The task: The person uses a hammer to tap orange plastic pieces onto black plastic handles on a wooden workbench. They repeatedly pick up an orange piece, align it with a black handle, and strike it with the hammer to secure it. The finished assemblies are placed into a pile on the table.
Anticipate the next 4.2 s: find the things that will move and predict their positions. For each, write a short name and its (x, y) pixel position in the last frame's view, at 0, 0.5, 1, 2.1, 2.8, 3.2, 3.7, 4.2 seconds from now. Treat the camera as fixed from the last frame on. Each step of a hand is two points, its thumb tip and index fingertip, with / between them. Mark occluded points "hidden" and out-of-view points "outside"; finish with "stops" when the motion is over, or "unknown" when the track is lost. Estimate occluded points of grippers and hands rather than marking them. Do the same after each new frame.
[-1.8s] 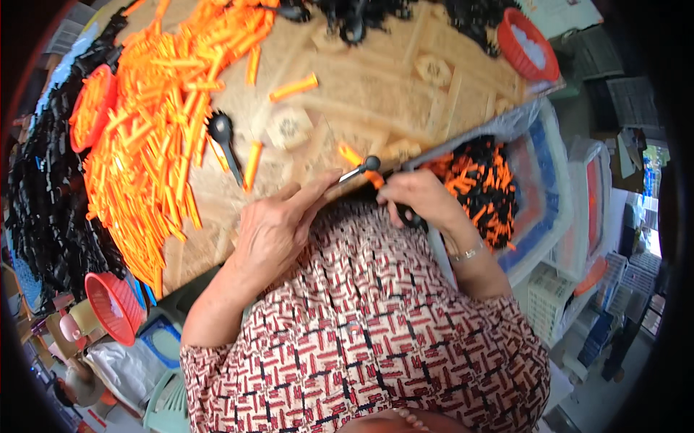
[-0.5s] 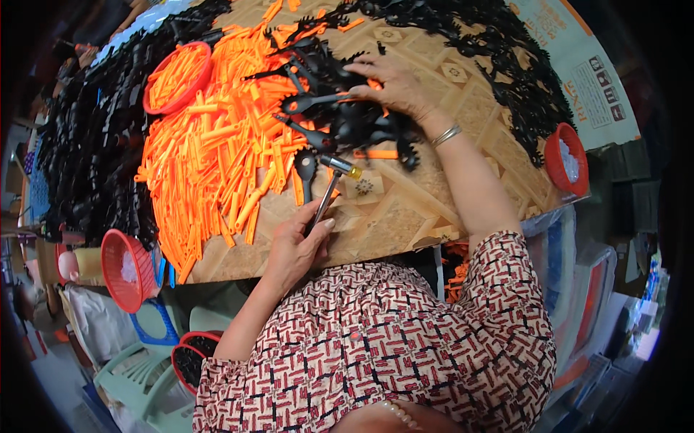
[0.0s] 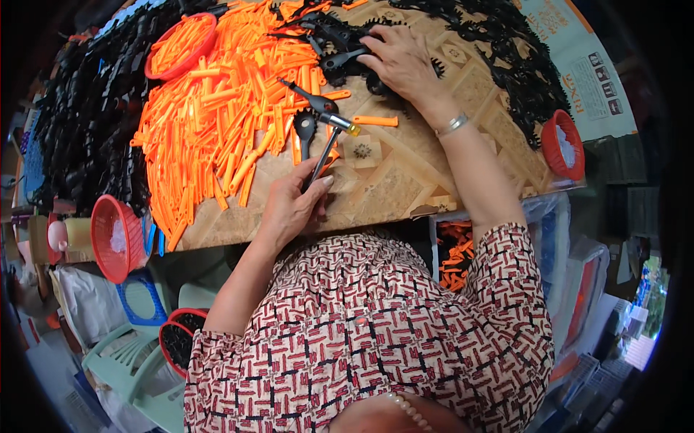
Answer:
small hammer with yellow and black head: (326, 153) (272, 130) (330, 85) (308, 157) (269, 108) (303, 102) (380, 169) (385, 170)
black pasta spoon with orange handle: hidden hidden (439, 161) (406, 216) (407, 217) (401, 223) stops
black pasta spoon head: (305, 132) (305, 132) (305, 132) (336, 121) (367, 140) stops
orange handle half: (330, 158) (330, 158) (330, 158) (325, 160) (323, 171) stops
bunch of black spoon heads: (363, 56) (409, 101) stops
left hand: (330, 180)/(332, 167) (284, 153)/(282, 141) (326, 98)/(327, 80) (311, 171)/(300, 160) (286, 125)/(277, 125) (299, 118)/(283, 115) (397, 196)/(388, 196) (400, 195)/(392, 195)
right hand: (367, 59)/(366, 44) (432, 56)/(419, 45) (440, 181)/(432, 163) (407, 224)/(406, 204) (409, 226)/(407, 206) (403, 229)/(404, 219) (400, 227)/(403, 222) (401, 218)/(396, 223)

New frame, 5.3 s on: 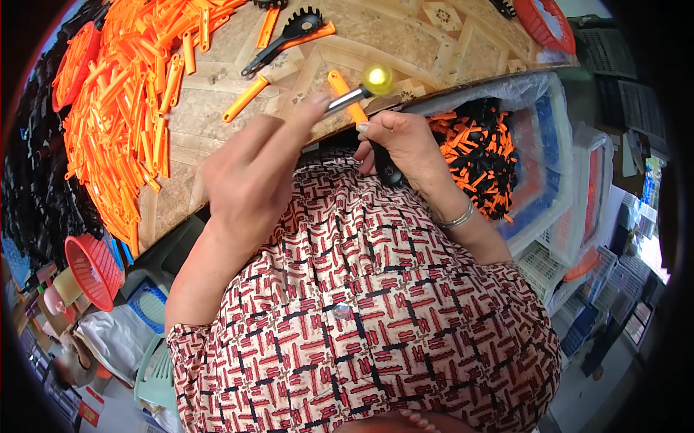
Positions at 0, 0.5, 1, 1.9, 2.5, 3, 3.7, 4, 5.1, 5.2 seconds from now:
small hammer with yellow and black head: (340, 103) (273, 99) (242, 82) (295, 103) (326, 105) (329, 104) (329, 106) (319, 105) (200, 42) (179, 40)
black pasta spoon with orange handle: (367, 130) (417, 134) hidden hidden hidden hidden hidden hidden hidden hidden
orange handle cover: (348, 99) (396, 113) hidden hidden hidden hidden hidden hidden hidden hidden
black pasta spoon head: (284, 39) (284, 39) (284, 39) (365, 140) (374, 142) (372, 143) (367, 145) (365, 144) (351, 115) (351, 113)
orange handle half: (245, 99) (245, 99) (256, 94) (296, 120) (326, 118) (326, 118) (322, 122) (318, 123) (317, 96) (316, 95)
left hand: (296, 136)/(322, 103) (258, 129)/(254, 93) (250, 110)/(237, 105) (279, 132)/(274, 121) (311, 119)/(301, 102) (309, 116)/(301, 102) (309, 117)/(297, 105) (302, 125)/(293, 110) (201, 65)/(203, 55) (189, 52)/(190, 44)
right hand: (360, 126)/(361, 139) (413, 133)/(417, 146) (348, 44)/(346, 27) (363, 139)/(362, 144) (357, 132)/(357, 136) (355, 134)/(357, 139) (351, 137)/(352, 141) (359, 133)/(346, 139) (370, 129)/(356, 107) (372, 128)/(357, 105)

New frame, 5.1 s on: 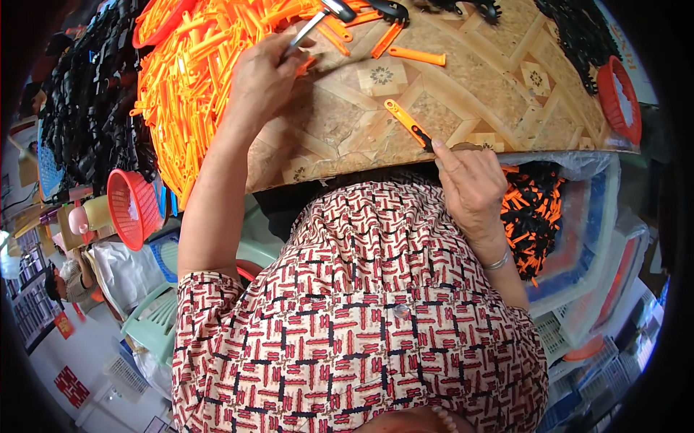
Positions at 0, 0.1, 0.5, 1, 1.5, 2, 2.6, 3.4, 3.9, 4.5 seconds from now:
small hammer with yellow and black head: (305, 32) (286, 24) (335, 39) (405, 94) (402, 85) (398, 73) (408, 75) (420, 84) (412, 96) (414, 89)
orange handle cover: hidden hidden (338, 48) (408, 123) (410, 120) (404, 104) (412, 103) (419, 113) (411, 118) (410, 120)
left hand: (301, 55)/(305, 46) (293, 39)/(295, 31) (325, 46)/(329, 31) (397, 120)/(396, 112) (400, 114)/(398, 109) (400, 99)/(395, 97) (407, 101)/(400, 97) (408, 107)/(404, 98) (407, 112)/(401, 104) (407, 116)/(408, 112)
right hand: (443, 163)/(437, 141) (445, 163)/(438, 139) (443, 160)/(436, 139) (441, 160)/(439, 143) (438, 158)/(437, 145) (447, 151)/(444, 136) (449, 146)/(446, 132) (439, 158)/(435, 144) (436, 149)/(435, 136) (435, 152)/(435, 137)

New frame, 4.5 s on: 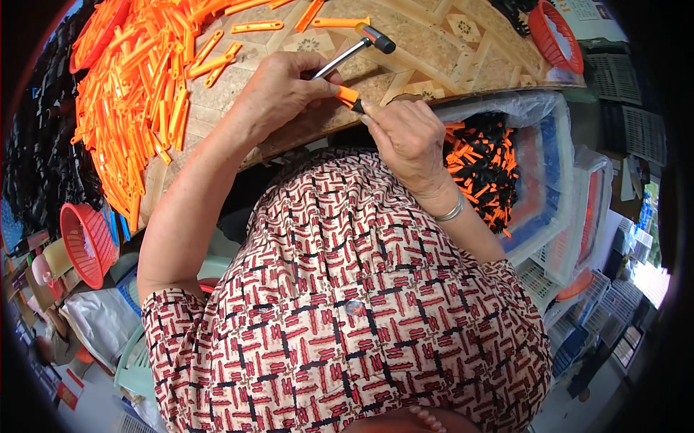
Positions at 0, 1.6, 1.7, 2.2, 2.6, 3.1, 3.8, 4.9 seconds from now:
small hammer with yellow and black head: (339, 60) (320, 92) (303, 79) (298, 82) (223, 82) (230, 90) (206, 109) (131, 157)
black pasta spoon head: (360, 108) (358, 106) (358, 106) (357, 108) (380, 106) (461, 106) hidden hidden
orange handle half: (342, 96) (330, 87) (330, 87) (328, 88) (346, 82) (430, 82) hidden hidden
orange handle cover: (340, 93) (330, 85) (330, 85) (328, 86) (346, 79) (431, 79) hidden hidden
orange handle half: (339, 23) (339, 23) (339, 23) (339, 23) (339, 23) (339, 23) (354, 19) hidden
left hand: (335, 89)/(336, 85) (291, 121)/(303, 102) (278, 119)/(296, 91) (272, 131)/(280, 104) (211, 96)/(236, 81) (248, 124)/(255, 97) (218, 144)/(213, 113) (286, 100)/(285, 85)
right hand: (373, 121)/(369, 105) (369, 115)/(374, 117) (367, 113)/(373, 116) (368, 118)/(371, 118) (387, 110)/(379, 101) (460, 112)/(454, 97) (387, 14)/(386, 8) (330, 6)/outside

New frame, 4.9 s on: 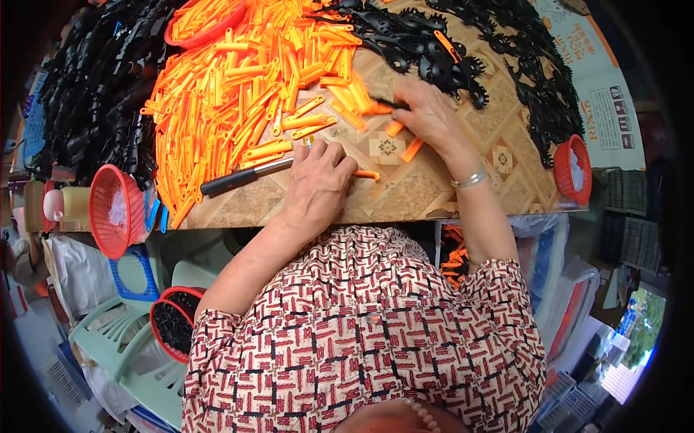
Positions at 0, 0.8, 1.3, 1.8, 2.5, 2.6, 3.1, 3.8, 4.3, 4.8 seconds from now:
black pasta spoon head: (393, 104) (427, 116) (411, 160) (412, 184) (406, 202) (407, 200) (402, 209) (466, 190) (498, 180) (498, 180)
orange handle half: hidden hidden (381, 160) (382, 177) (381, 193) (381, 191) (379, 198) (452, 162) (470, 141) (470, 141)
black pasta spoon head: hidden (499, 173) (499, 173) (499, 173) (499, 173) (499, 173) (499, 173) (499, 173) (512, 151) (524, 154)
handful of orange handle halves: (352, 100) (380, 87) (389, 97) stops
left hand: (345, 175)/(349, 163) (365, 74)/(364, 67) (353, 158)/(367, 143) (349, 170)/(364, 157) (354, 190)/(359, 182) (356, 189)/(363, 180) (354, 194)/(363, 185) (369, 176)/(383, 139) (348, 145)/(355, 126) (391, 115)/(387, 100)
right hand: (398, 111)/(404, 103) (408, 121)/(405, 116) (394, 154)/(393, 146) (390, 175)/(394, 172) (379, 197)/(370, 198) (383, 193)/(375, 195) (381, 199)/(374, 202) (445, 171)/(443, 161) (493, 166)/(499, 155) (520, 155)/(529, 139)

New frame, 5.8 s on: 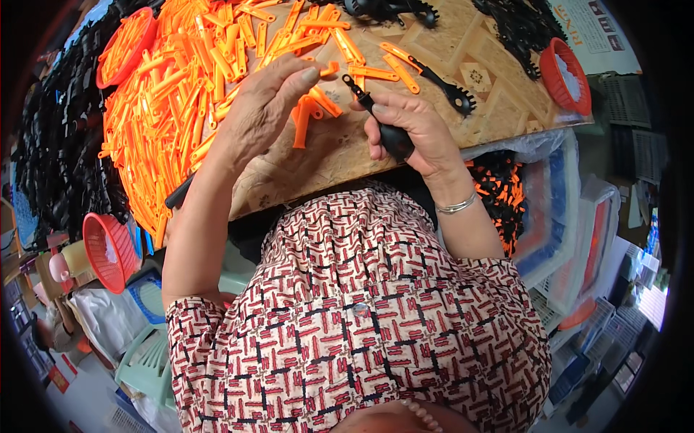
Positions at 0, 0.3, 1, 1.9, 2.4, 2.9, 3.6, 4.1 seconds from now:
black pasta spoon head: (382, 122) (369, 135) (343, 149) (449, 93) stops
orange handle half: (323, 70) (313, 107) (325, 139) hidden hidden hidden (399, 53) (399, 53)
left hand: (316, 80)/(321, 68) (305, 116)/(315, 98) (311, 146)/(318, 131) (319, 91)/(328, 74) (290, 75)/(290, 58) (287, 70)/(292, 53) (282, 70)/(287, 53) (328, 106)/(329, 86)
right hand: (376, 105)/(355, 106) (362, 119)/(340, 124) (347, 150)/(328, 143) (373, 49)/(380, 46) (348, 58)/(352, 54) (340, 37)/(341, 30) outside outside

